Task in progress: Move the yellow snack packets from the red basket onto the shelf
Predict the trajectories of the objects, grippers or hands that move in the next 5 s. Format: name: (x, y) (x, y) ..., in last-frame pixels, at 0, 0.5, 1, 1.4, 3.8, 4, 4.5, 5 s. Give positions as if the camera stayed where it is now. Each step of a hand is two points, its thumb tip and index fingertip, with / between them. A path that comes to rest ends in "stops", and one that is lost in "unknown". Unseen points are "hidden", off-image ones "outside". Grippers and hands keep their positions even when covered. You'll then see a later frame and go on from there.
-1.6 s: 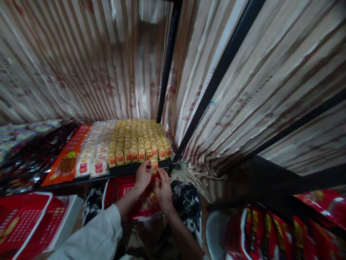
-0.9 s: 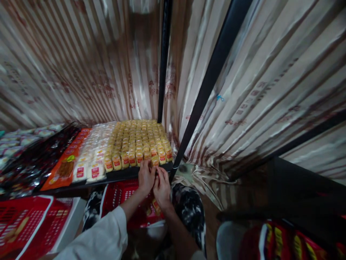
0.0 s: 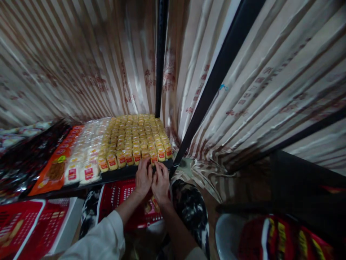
yellow snack packet with red label: hidden hidden hidden hidden hidden hidden (137, 193) (129, 189)
left hand: (150, 166)/(151, 159) (147, 170)/(152, 160) (148, 170)/(153, 160) (150, 170)/(154, 159) (137, 192)/(137, 197) (137, 190)/(138, 197) (130, 197)/(132, 196) (126, 198)/(125, 194)
right hand: (157, 173)/(155, 161) (157, 174)/(155, 160) (156, 173)/(155, 159) (156, 172)/(154, 159) (139, 201)/(136, 196) (138, 200)/(136, 194) (136, 199)/(140, 183) (131, 195)/(135, 187)

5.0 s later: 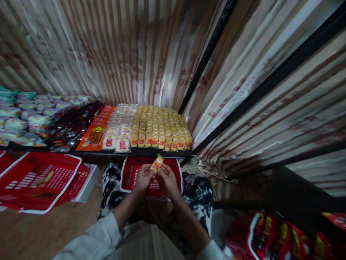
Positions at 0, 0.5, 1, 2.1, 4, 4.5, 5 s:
yellow snack packet with red label: (157, 164) (153, 155) (150, 145) stops
left hand: (156, 169)/(152, 167) (150, 162)/(149, 159) (146, 151)/(147, 148) (146, 146)/(146, 148) (153, 174)/(154, 175) unknown
right hand: (159, 168)/(160, 164) (153, 159)/(155, 156) (152, 149)/(153, 145) (151, 148)/(151, 147) unknown

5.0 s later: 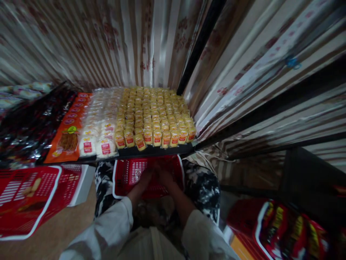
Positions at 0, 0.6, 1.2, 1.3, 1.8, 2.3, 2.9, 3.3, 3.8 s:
yellow snack packet with red label: hidden (154, 173) (157, 170) (158, 170) (143, 160) (127, 145) (131, 145) stops
right hand: (157, 174)/(155, 171) (158, 180)/(155, 166) (157, 174)/(159, 167) (156, 173)/(158, 167) (144, 167)/(144, 155) (144, 153)/(141, 147) (144, 153)/(140, 146) (144, 154)/(138, 145) (140, 156)/(137, 144)

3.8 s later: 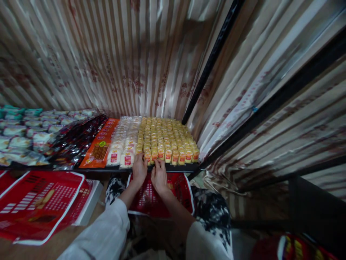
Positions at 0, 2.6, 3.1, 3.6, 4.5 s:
yellow snack packet with red label: hidden hidden hidden (160, 189) (187, 162)

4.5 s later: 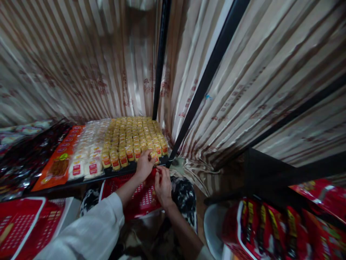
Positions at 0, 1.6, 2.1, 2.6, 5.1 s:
yellow snack packet with red label: (154, 157) (164, 149) stops
left hand: (154, 158)/(153, 151) (165, 152)/(167, 148) (165, 153)/(167, 147) (162, 160)/(163, 150) (142, 182)/(141, 182)
right hand: (158, 173)/(156, 168) (157, 167)/(163, 155) unknown

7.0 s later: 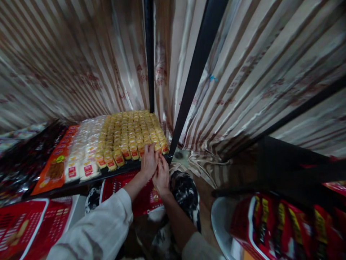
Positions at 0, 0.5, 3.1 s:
yellow snack packet with red label: (158, 149) (158, 148) (168, 154)
left hand: (156, 151)/(155, 144) (156, 160)/(160, 151) unknown

